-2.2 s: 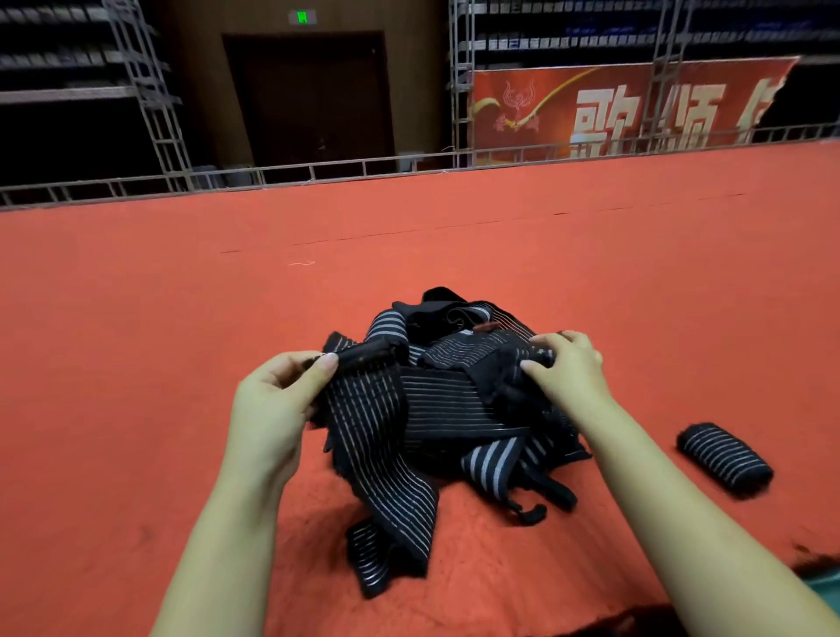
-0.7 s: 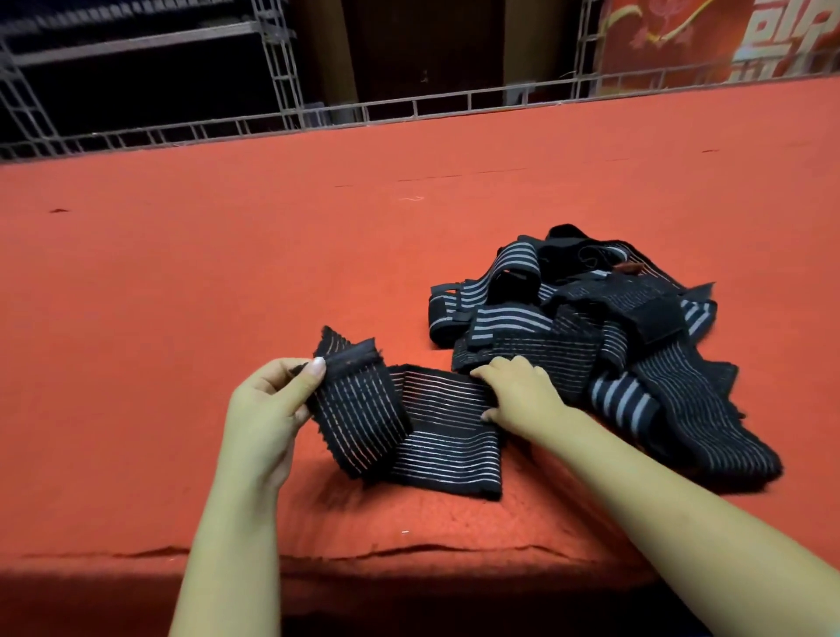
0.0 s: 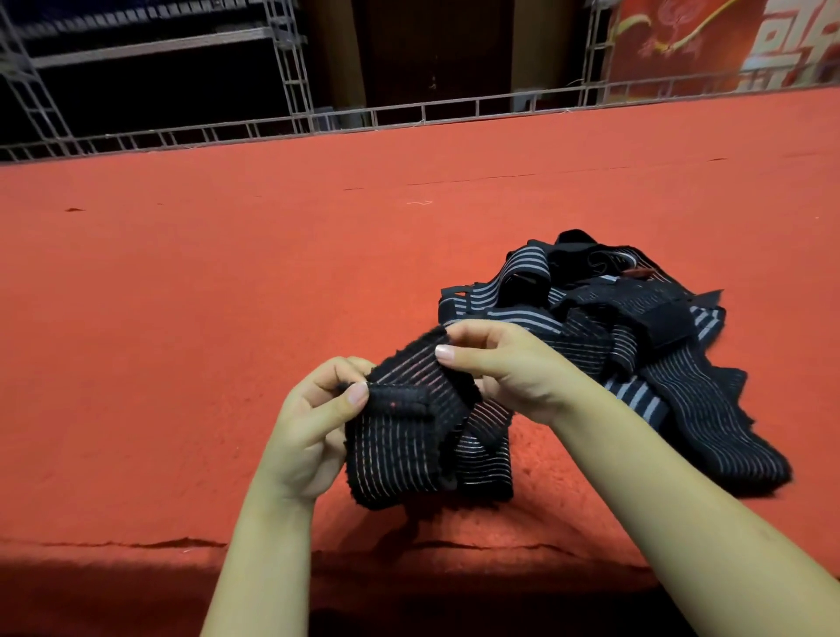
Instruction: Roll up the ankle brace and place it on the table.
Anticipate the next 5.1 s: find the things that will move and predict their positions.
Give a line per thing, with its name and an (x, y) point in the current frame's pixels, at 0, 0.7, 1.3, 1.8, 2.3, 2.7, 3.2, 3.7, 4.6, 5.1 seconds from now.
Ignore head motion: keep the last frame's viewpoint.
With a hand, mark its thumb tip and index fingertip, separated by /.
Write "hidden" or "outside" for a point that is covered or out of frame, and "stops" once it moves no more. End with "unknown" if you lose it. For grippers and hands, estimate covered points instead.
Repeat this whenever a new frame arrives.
black striped ankle brace: (417, 427) (449, 434) (513, 348) (533, 362) (546, 363) (528, 354) (509, 355) (484, 273) (504, 391) (508, 408)
left hand: (379, 394)/(367, 400) (345, 283)/(348, 286) (437, 250)/(449, 214) (491, 287)/(514, 272) (560, 288)/(538, 274) (497, 279)/(509, 264) (502, 260)/(512, 248) (409, 88)/(422, 72) (489, 324)/(502, 309) (462, 329)/(503, 371)
right hand: (435, 359)/(430, 354) (566, 265)/(554, 230) (561, 249)/(574, 234) (557, 283)/(574, 264) (555, 283)/(569, 267) (569, 263)/(583, 265) (560, 250)/(581, 250) (522, 324)/(514, 327) (530, 318)/(519, 302) (526, 350)/(528, 338)

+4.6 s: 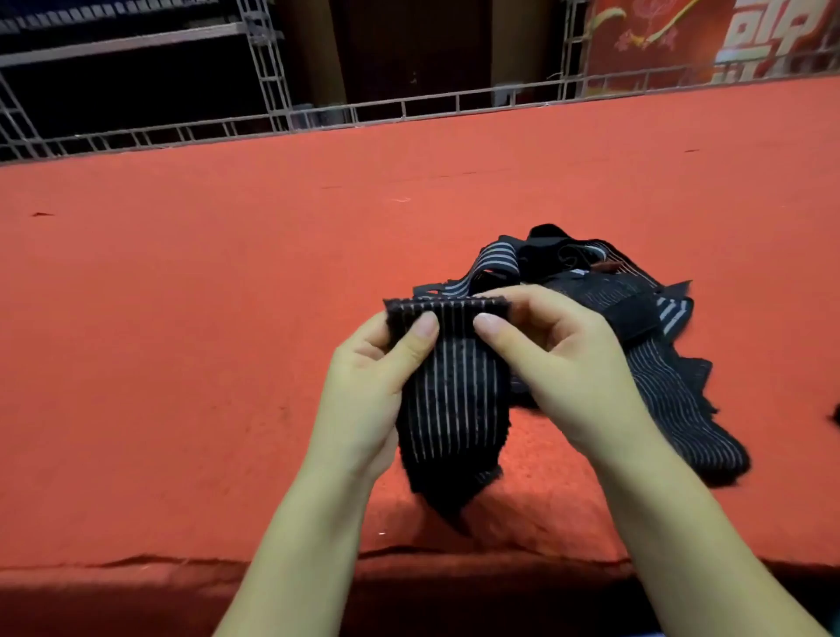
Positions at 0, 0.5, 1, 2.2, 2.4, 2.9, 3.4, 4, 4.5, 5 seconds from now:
black striped ankle brace: (453, 394) (460, 410) (468, 401) (495, 401) (479, 394) (475, 408) (471, 407) (471, 424) (476, 421) (489, 407)
left hand: (436, 325)/(451, 310) (410, 332)/(457, 372) (435, 331)/(467, 333) (499, 330)/(500, 345) (474, 330)/(484, 355) (457, 321)/(488, 350) (447, 340)/(463, 330) (464, 341)/(469, 372) (450, 339)/(468, 345) (470, 351)/(485, 349)
right hand: (477, 318)/(466, 302) (480, 350)/(477, 338) (522, 312)/(490, 302) (504, 330)/(500, 313) (496, 328)/(491, 316) (482, 341)/(471, 336) (482, 349)/(476, 349) (488, 349)/(483, 338) (488, 340)/(463, 347) (516, 329)/(509, 331)

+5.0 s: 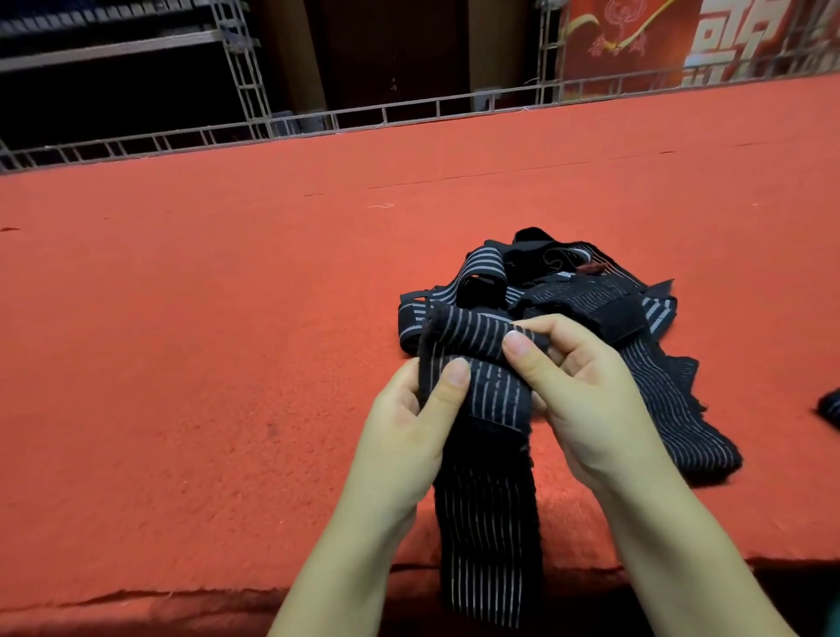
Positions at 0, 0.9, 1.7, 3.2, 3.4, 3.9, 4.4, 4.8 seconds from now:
black striped ankle brace: (483, 420) (475, 433) (493, 424) (492, 417) (486, 411) (470, 424) (463, 426) (469, 431)
left hand: (462, 363)/(477, 359) (437, 348)/(457, 361) (473, 385)/(491, 389) (473, 388)/(492, 388) (470, 388)/(489, 384) (447, 361)/(464, 400) (431, 369)/(454, 381) (445, 389)/(464, 376)
right hand: (507, 339)/(500, 341) (494, 351)/(465, 348) (526, 356)/(523, 337) (535, 366)/(512, 339) (529, 372)/(514, 344) (482, 401)/(481, 364) (489, 372)/(471, 360) (502, 388)/(477, 357)

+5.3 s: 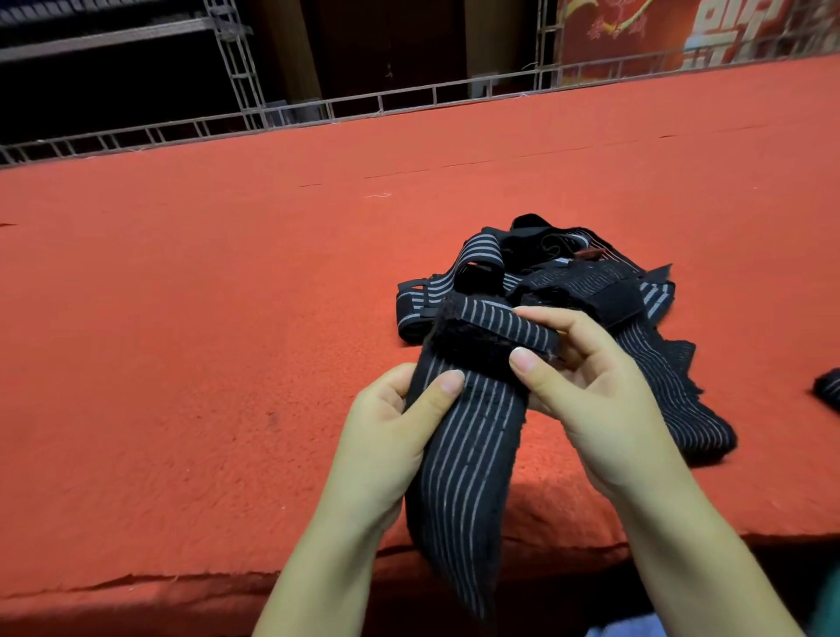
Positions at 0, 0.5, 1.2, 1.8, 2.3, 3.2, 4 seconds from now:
black striped ankle brace: (472, 401) (456, 408) (470, 394) (478, 381) (458, 397) (470, 388) (472, 373)
left hand: (460, 381)/(469, 380) (436, 330)/(447, 392) (440, 357)/(463, 362) (446, 362)/(462, 381) (436, 338)/(467, 366) (444, 342)/(472, 364) (439, 383)/(454, 330)
right hand: (502, 354)/(510, 316) (476, 389)/(470, 340) (501, 366)/(473, 343) (506, 362)/(497, 313) (474, 398)/(458, 354) (477, 370)/(470, 345) (507, 331)/(465, 359)

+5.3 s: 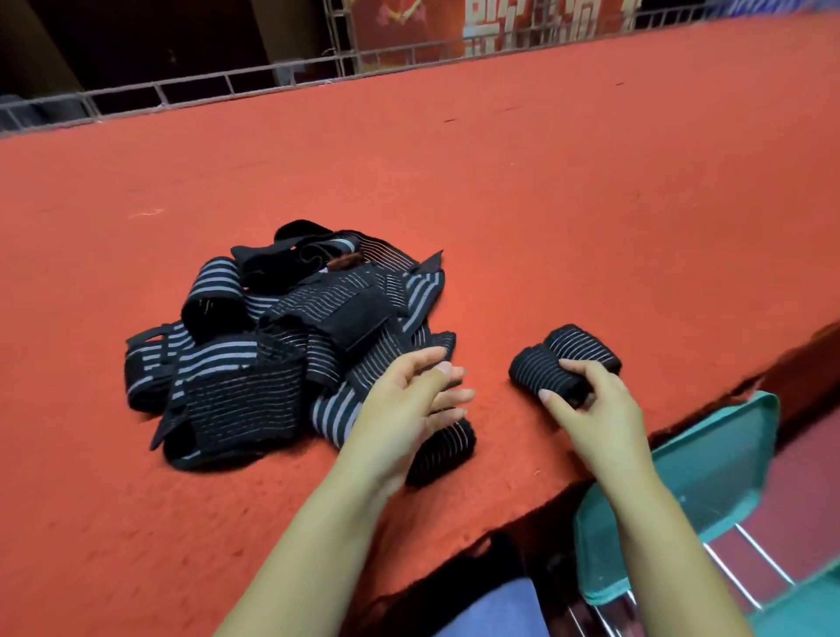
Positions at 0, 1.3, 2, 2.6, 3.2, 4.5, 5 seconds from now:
black striped ankle brace: (433, 440) (402, 412) (159, 401) (11, 514) outside (15, 558) outside
left hand: (449, 364)/(451, 349) (229, 417)/(239, 401) (159, 342)/(139, 306) outside outside outside (48, 512)/(64, 516)
right hand: (542, 394)/(554, 364) (379, 363)/(394, 329) (204, 370)/(211, 352) (251, 324)/(261, 295) (274, 358)/(281, 326) (113, 542)/(107, 527) (174, 427)/(160, 422)

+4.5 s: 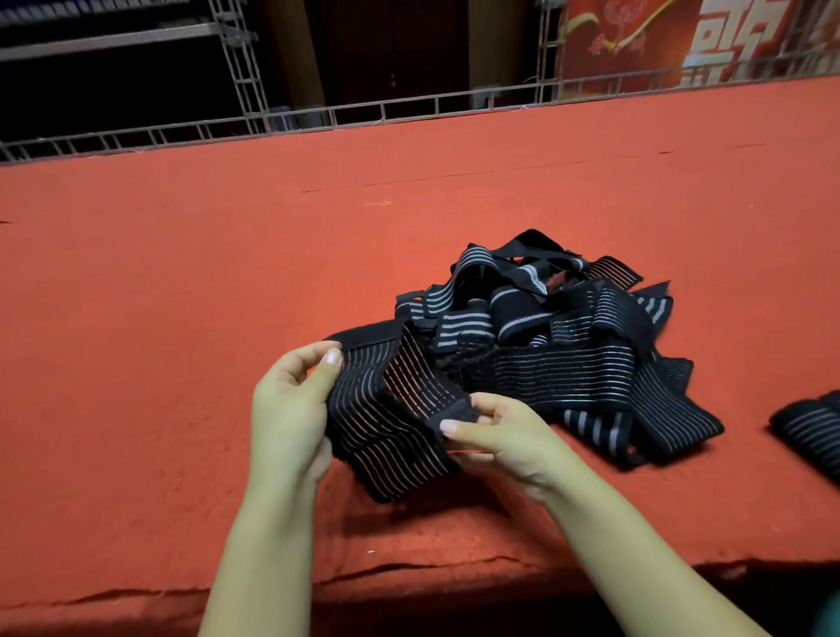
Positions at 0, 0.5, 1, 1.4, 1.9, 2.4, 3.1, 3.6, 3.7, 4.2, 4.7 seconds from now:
black striped ankle brace: (391, 414) (423, 480) (439, 478) (429, 479) (441, 460) (461, 452) (510, 481) (504, 476) (485, 470) (417, 449) (436, 443)
black striped ankle brace: (562, 376) (562, 376) (562, 376) (579, 381) (536, 377) (554, 417) (596, 388) (599, 374) (583, 365) (559, 349) (523, 358)
left hand: (337, 353)/(341, 346) (390, 394)/(394, 401) (436, 412)/(442, 412) (413, 421)/(413, 388) (435, 388)/(437, 383) (433, 357)/(455, 346) (549, 406)/(533, 409) (532, 383)/(525, 393) (497, 380)/(492, 393) (388, 352)/(400, 363) (443, 344)/(445, 342)
right hand: (440, 429)/(438, 417) (509, 360)/(507, 353) (498, 359)/(500, 339) (465, 395)/(473, 380) (533, 349)/(523, 350) (519, 371)/(529, 379) (642, 365)/(619, 348) (671, 354)/(645, 342) (664, 354)/(637, 342) (621, 366)/(609, 346) (573, 301)/(553, 308)

